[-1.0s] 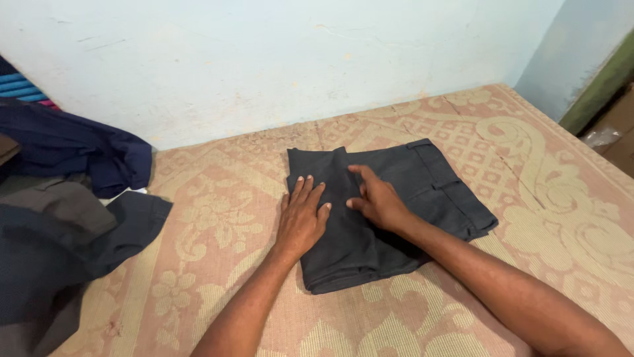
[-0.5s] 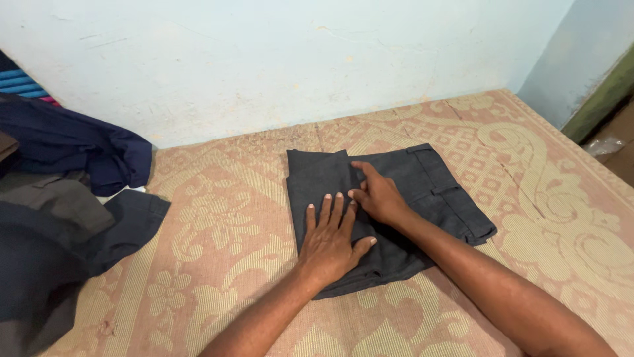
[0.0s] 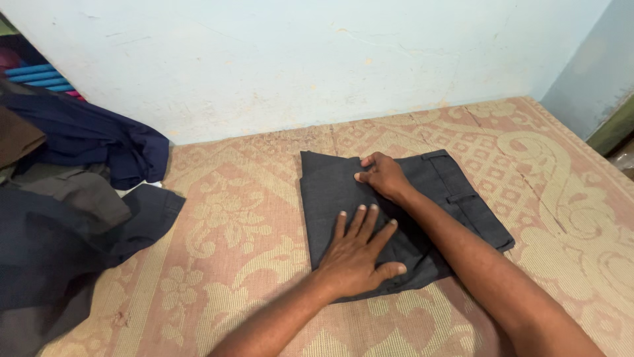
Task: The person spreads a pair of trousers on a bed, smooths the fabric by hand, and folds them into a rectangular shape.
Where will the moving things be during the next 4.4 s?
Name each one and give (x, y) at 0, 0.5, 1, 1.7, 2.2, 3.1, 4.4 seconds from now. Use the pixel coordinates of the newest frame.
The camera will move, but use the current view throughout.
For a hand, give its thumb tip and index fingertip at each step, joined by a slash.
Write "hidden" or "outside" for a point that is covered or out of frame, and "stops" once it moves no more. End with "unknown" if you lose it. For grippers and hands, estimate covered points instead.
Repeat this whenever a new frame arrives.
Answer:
dark gray trousers: (396, 220) (395, 221) (394, 222) (392, 226) (389, 224) (353, 229) (353, 227)
left hand: (401, 266)/(388, 222) (400, 266)/(392, 226) (401, 265)/(381, 219) (395, 253)/(380, 216) (396, 259)/(387, 220) (387, 266)/(389, 254) (337, 203)/(327, 212)
right hand: (357, 177)/(365, 167) (360, 179)/(362, 151) (360, 179)/(351, 158) (450, 203)/(473, 194) (455, 182)/(451, 186) (345, 232)/(358, 194) (331, 254)/(350, 198)

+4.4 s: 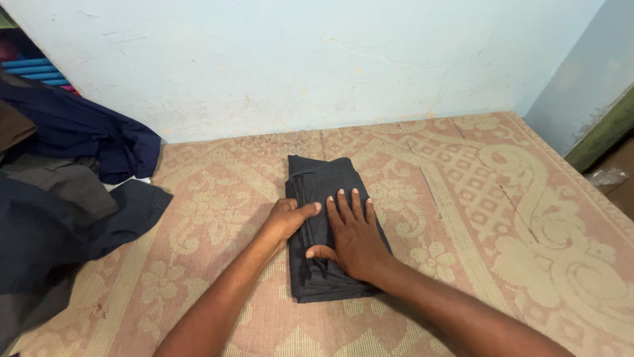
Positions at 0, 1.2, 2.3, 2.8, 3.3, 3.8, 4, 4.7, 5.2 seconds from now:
dark gray trousers: (333, 228) (335, 227) (335, 232) (337, 228) (339, 227) (337, 231) (340, 227) (339, 230) (421, 139)
left hand: (319, 204)/(310, 213) (348, 225)/(340, 192) (329, 197)/(331, 175) (325, 193)/(325, 174) (324, 192)/(325, 174) (320, 189)/(323, 174) (321, 189)/(325, 173) (320, 185)/(323, 170) (291, 167)/(279, 152)
right hand: (308, 254)/(331, 199) (287, 323)/(293, 255) (308, 266)/(318, 210) (290, 345)/(286, 264) (294, 300)/(285, 255) (299, 329)/(282, 267) (290, 340)/(268, 280) (346, 208)/(347, 216) (437, 134)/(442, 133)

